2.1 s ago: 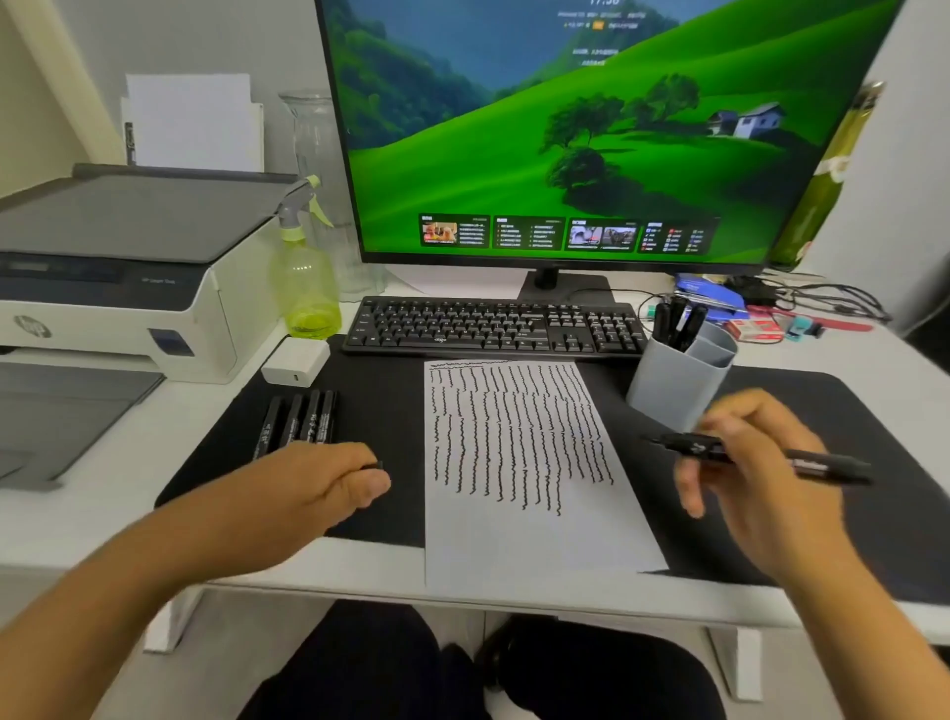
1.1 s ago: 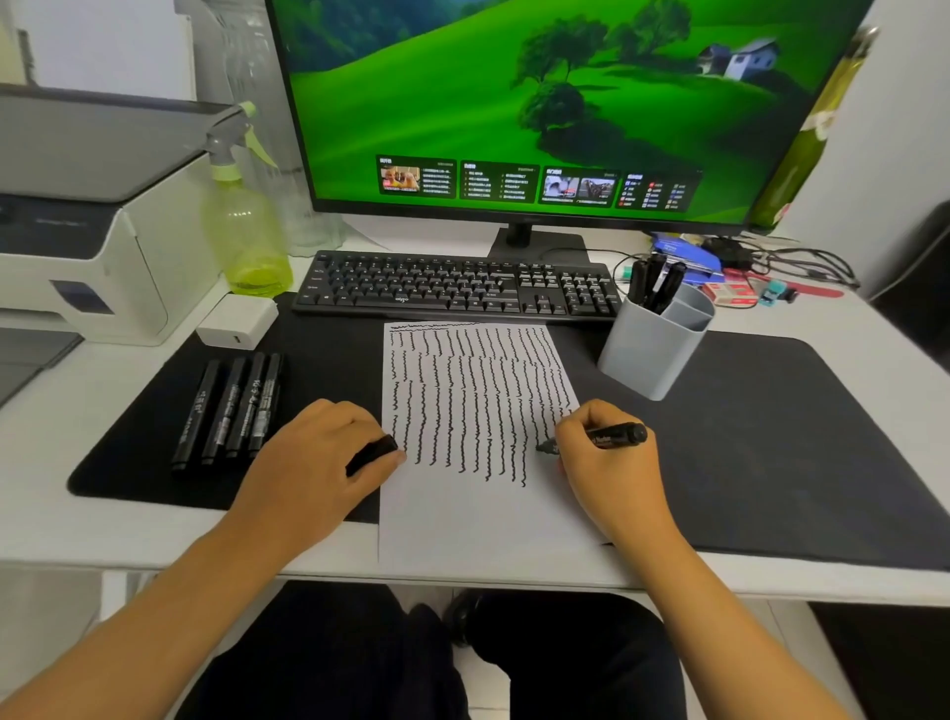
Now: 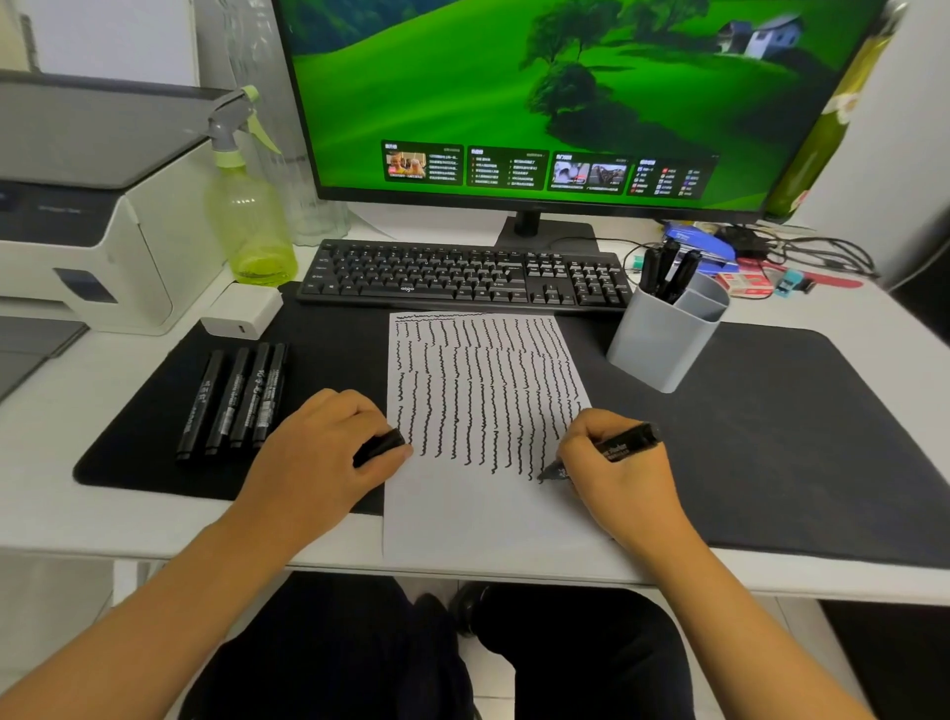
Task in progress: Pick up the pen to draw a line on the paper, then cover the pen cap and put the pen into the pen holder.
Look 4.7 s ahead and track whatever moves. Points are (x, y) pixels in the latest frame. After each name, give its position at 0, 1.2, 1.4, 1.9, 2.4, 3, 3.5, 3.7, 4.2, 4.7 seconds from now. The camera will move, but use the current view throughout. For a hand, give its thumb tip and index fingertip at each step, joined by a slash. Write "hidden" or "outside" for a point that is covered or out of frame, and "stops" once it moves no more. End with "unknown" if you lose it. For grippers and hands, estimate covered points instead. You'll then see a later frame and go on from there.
black marker pen: (606, 450) (590, 512) (586, 479) (652, 316) (724, 232) (680, 264) hidden hidden hidden hidden
black marker pen: (270, 393) (270, 393) (270, 393) (270, 393) (270, 393) (270, 393) (262, 352) (269, 352) (468, 394) (521, 391)
left hand: (407, 451)/(389, 438) (510, 519)/(493, 536) (511, 495)/(490, 499) (466, 400)/(474, 297) (338, 400)/(347, 343) (295, 378)/(288, 360) (289, 407)/(259, 391) (302, 400)/(280, 417) (493, 430)/(472, 387) (452, 422)/(453, 403)
right hand: (573, 437)/(579, 468) (497, 482)/(541, 515) (526, 465)/(525, 467) (643, 342)/(632, 330) (700, 237)/(703, 258) (681, 276)/(727, 249) (591, 386)/(594, 364) (542, 405)/(533, 395) (491, 388)/(463, 403) (558, 396)/(530, 385)

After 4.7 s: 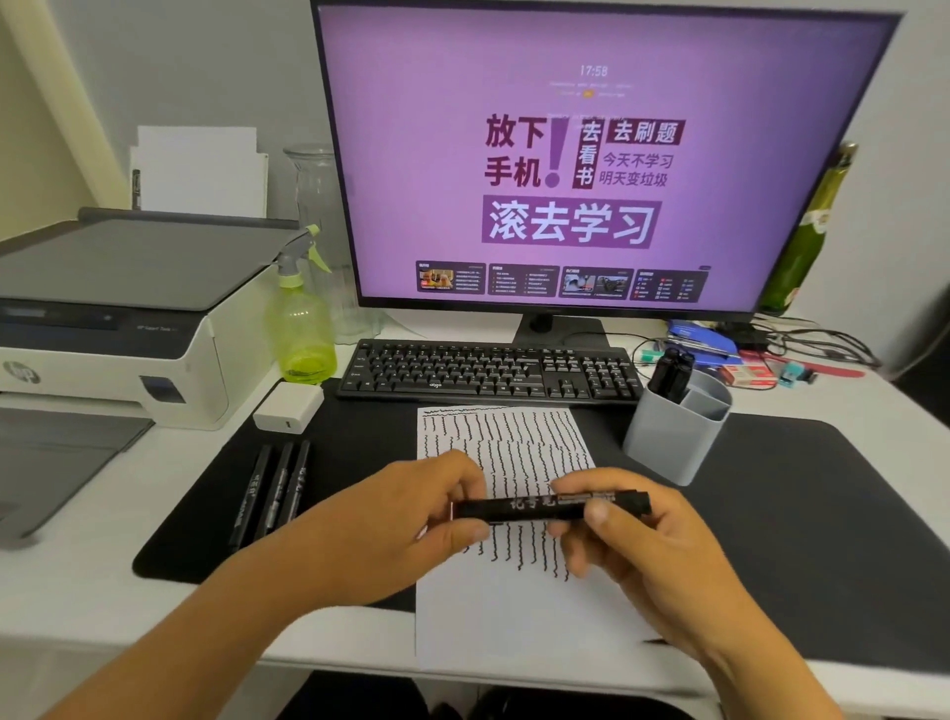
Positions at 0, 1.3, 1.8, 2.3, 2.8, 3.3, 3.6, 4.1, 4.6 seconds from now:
black marker pen: (551, 506) (652, 544) (650, 549) (653, 563) (696, 554) (633, 579) (608, 582) (660, 574) (706, 380)
left hand: (487, 525)/(487, 505) (431, 526)/(420, 500) (433, 534)/(423, 507) (433, 534)/(424, 506) (456, 533)/(448, 495) (516, 568)/(511, 524) (528, 579)/(518, 551) (522, 557)/(528, 564) (450, 463)/(462, 384)
right hand: (580, 503)/(555, 489) (617, 514)/(613, 539) (618, 529)/(615, 553) (619, 541)/(615, 566) (664, 517)/(639, 538) (590, 526)/(560, 547) (566, 534)/(548, 559) (563, 549)/(546, 533) (672, 417)/(667, 396)

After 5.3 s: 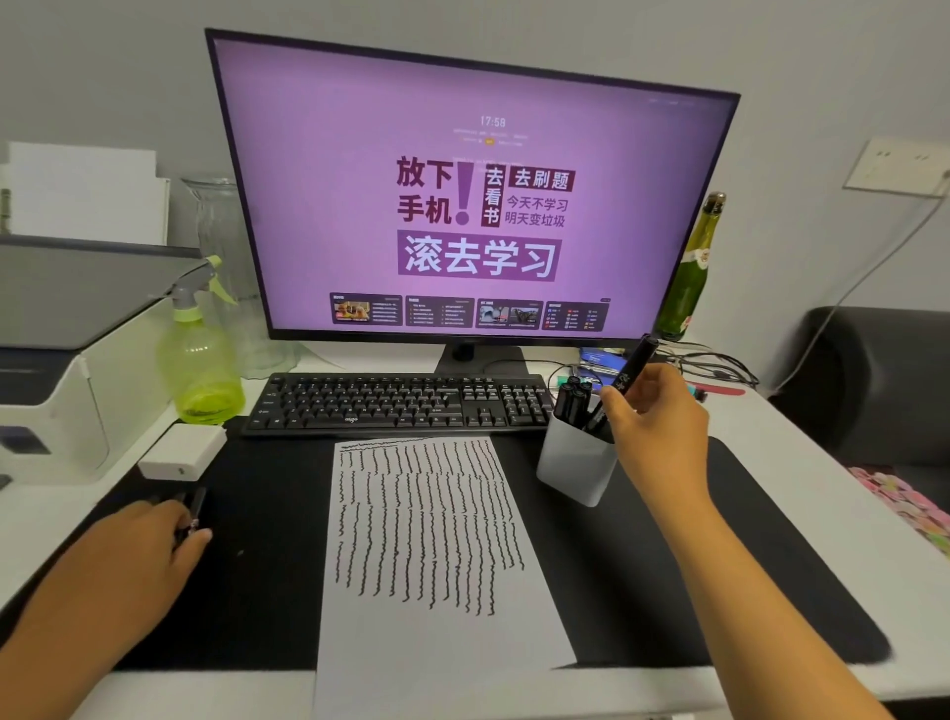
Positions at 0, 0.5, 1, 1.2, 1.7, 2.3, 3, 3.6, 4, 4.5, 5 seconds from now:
black marker pen: (623, 380) (592, 401) hidden hidden hidden hidden hidden hidden hidden hidden hidden
black marker pen: (194, 508) (194, 508) (197, 508) (243, 534) (329, 551) (507, 606) (549, 576) (550, 579) (551, 587) (549, 597) (535, 583)
left hand: (206, 543)/(188, 543) (212, 548)/(174, 530) (242, 518)/(219, 508) (308, 497)/(301, 479) (353, 507)/(360, 500) (364, 615)/(341, 664) (339, 579)/(332, 551) (340, 584)/(333, 555) (340, 583)/(331, 555) (341, 583)/(331, 555) (393, 586)/(384, 553)
right hand: (603, 381)/(628, 371) (582, 412)/(598, 431) (588, 423)/(607, 427) (545, 470)/(544, 449) (441, 548)/(423, 540) (513, 550)/(534, 588) (528, 546)/(526, 568) (531, 558)/(527, 584) (530, 564)/(527, 592) (528, 573)/(530, 606) (514, 541)/(499, 568)

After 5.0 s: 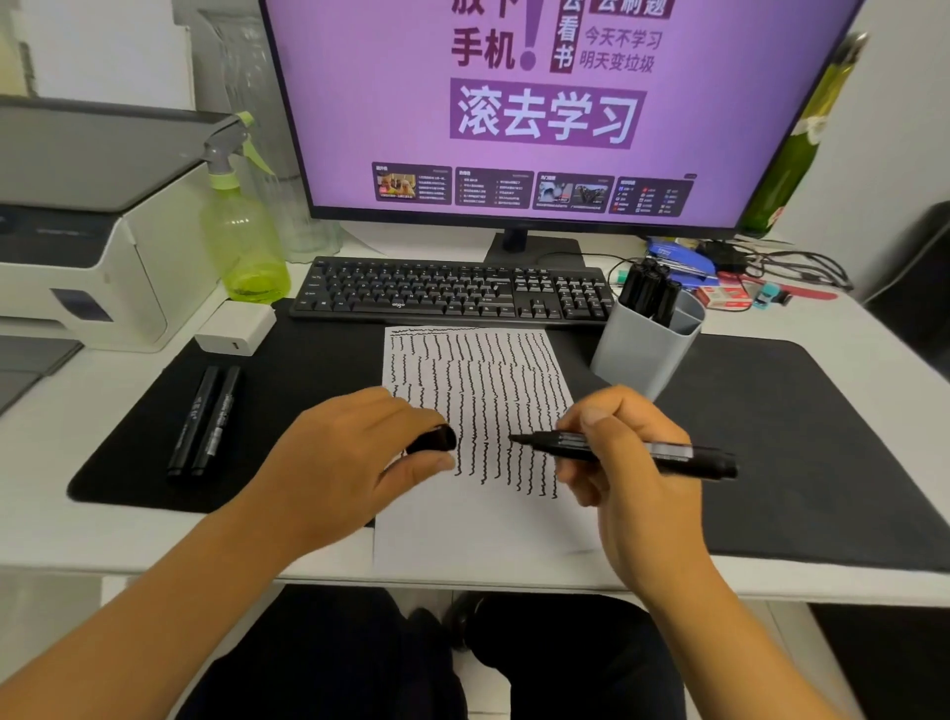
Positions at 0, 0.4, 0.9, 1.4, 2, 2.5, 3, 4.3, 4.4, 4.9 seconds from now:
black marker pen: (626, 451) (563, 460) (595, 495) (465, 446) (782, 258) (697, 267) (677, 299) hidden hidden hidden
black marker pen: (215, 420) (215, 420) (215, 420) (215, 420) (215, 420) (215, 420) (222, 374) (509, 422) (733, 359) (637, 445)
left hand: (451, 456)/(440, 428) (479, 475)/(467, 445) (493, 496)/(493, 518) (414, 451)/(430, 428) (262, 403)/(252, 381) (253, 414)/(223, 386) (249, 404)/(222, 395) (446, 450)/(434, 474) (336, 419)/(353, 444) (405, 458)/(393, 434)
right hand: (585, 419)/(567, 444) (523, 428)/(509, 454) (495, 453)/(522, 485) (480, 469)/(465, 430) (760, 252)/(781, 248) (686, 265)/(695, 269) (685, 308)/(682, 302) (505, 392)/(509, 426) (669, 345)/(687, 369) (598, 427)/(590, 447)

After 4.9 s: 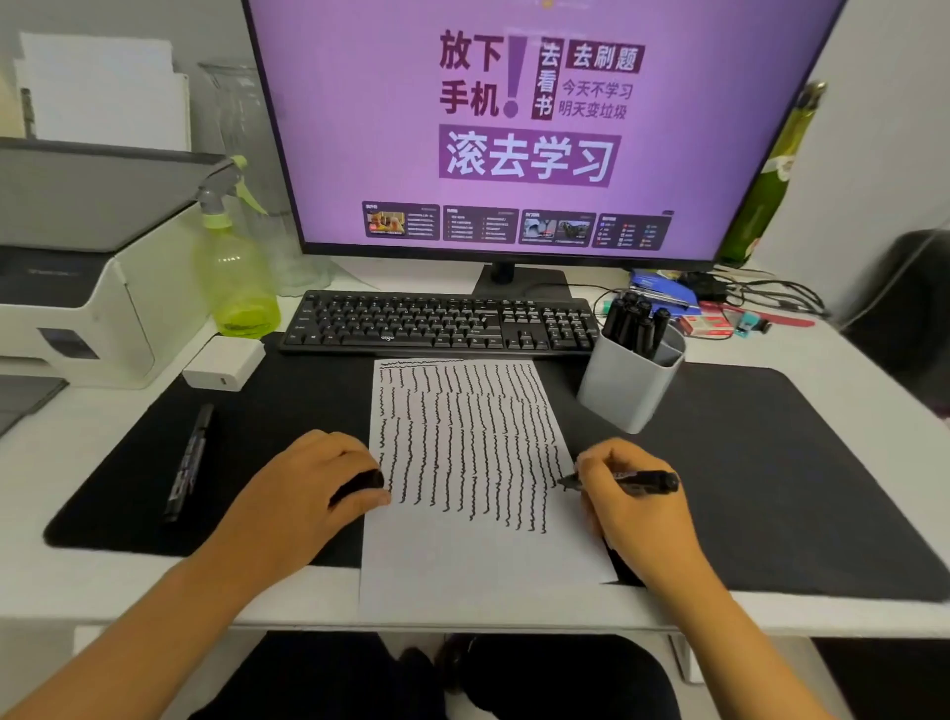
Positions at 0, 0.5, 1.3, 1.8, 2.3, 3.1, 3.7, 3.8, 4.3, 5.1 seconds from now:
black marker pen: (620, 481) (616, 486) (621, 503) (665, 484) (543, 514) (480, 492) (770, 291) (745, 290) (678, 332) hidden
black marker pen: (188, 462) (188, 462) (188, 462) (188, 462) (188, 462) (188, 462) (188, 462) (188, 462) (179, 430) (412, 456)
left hand: (391, 496)/(380, 469) (392, 497)/(380, 472) (390, 500)/(378, 471) (402, 487)/(392, 456) (464, 533)/(455, 495) (431, 541)/(435, 523) (240, 420)/(233, 390) (222, 445)/(204, 421) (219, 461)/(180, 441) (404, 442)/(399, 421)
right hand: (585, 460)/(577, 480) (583, 466)/(581, 488) (585, 492)/(592, 518) (623, 450)/(619, 476) (508, 478)/(500, 502) (519, 473)/(484, 463) (731, 298)/(738, 302) (713, 298)/(728, 288) (663, 337)/(672, 348) (473, 457)/(465, 460)

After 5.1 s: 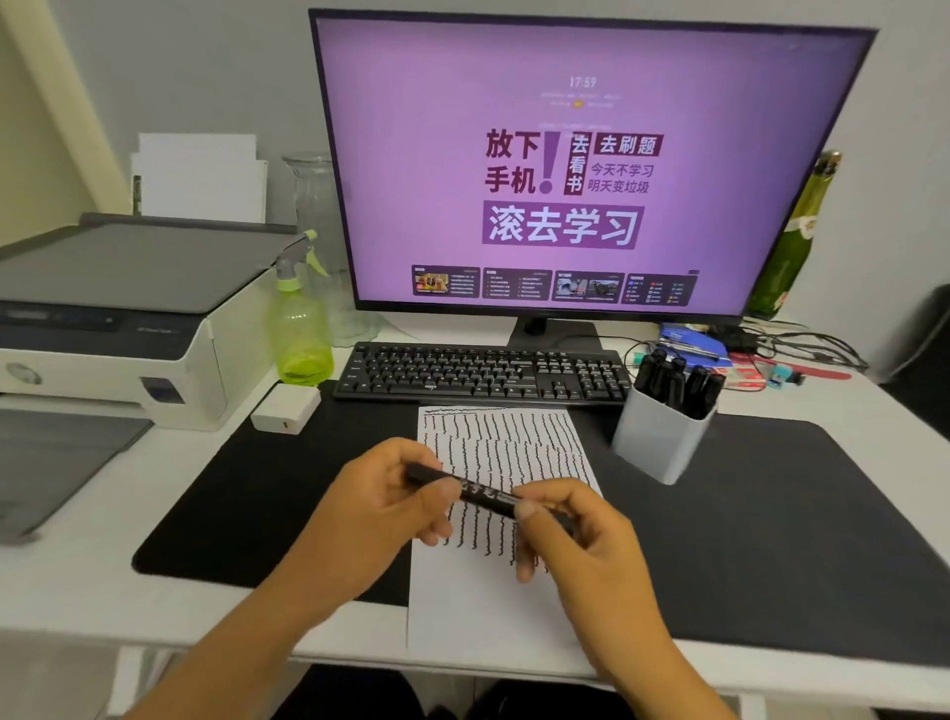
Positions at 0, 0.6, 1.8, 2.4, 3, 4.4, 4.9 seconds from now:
black marker pen: (490, 497) (796, 519) (668, 542) (667, 556) (713, 543) (537, 506) (767, 335)
left hand: (459, 486)/(452, 467) (332, 492)/(322, 528) (415, 533)/(417, 503) (419, 528)/(419, 502) (446, 531)/(438, 505) (483, 541)/(487, 519) (462, 485)/(453, 396)
right hand: (518, 503)/(512, 505) (682, 471)/(715, 450) (631, 530)/(638, 555) (629, 541)/(639, 573) (674, 510)/(660, 532) (551, 496)/(516, 483) (736, 354)/(721, 353)

